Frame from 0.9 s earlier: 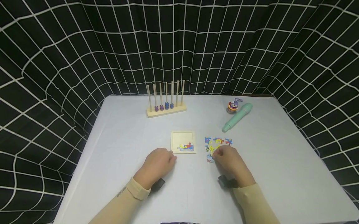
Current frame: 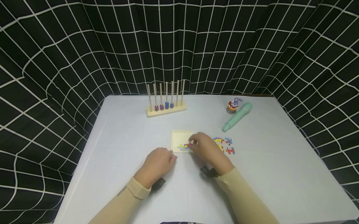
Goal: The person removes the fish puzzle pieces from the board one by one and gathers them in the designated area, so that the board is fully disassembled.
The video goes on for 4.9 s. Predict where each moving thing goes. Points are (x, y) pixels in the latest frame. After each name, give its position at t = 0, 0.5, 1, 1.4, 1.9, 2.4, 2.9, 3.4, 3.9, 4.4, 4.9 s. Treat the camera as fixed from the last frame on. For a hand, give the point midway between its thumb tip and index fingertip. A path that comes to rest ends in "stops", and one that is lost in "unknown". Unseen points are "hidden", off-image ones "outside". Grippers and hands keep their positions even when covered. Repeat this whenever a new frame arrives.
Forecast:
yellow and blue puzzle piece: (183, 147) (181, 147) (182, 148) (186, 144) (224, 150) (222, 159) (221, 159) hidden hidden hidden hidden
red and blue corner puzzle piece: (189, 147) (189, 147) (189, 147) (189, 147) (189, 147) (189, 147) (189, 147) (189, 147) (189, 147) (190, 146) (196, 146)
right hand: (194, 145) (186, 148) (187, 149) (193, 144) (232, 152) (231, 162) (233, 162) (222, 152) (194, 144) (194, 147) (199, 148)

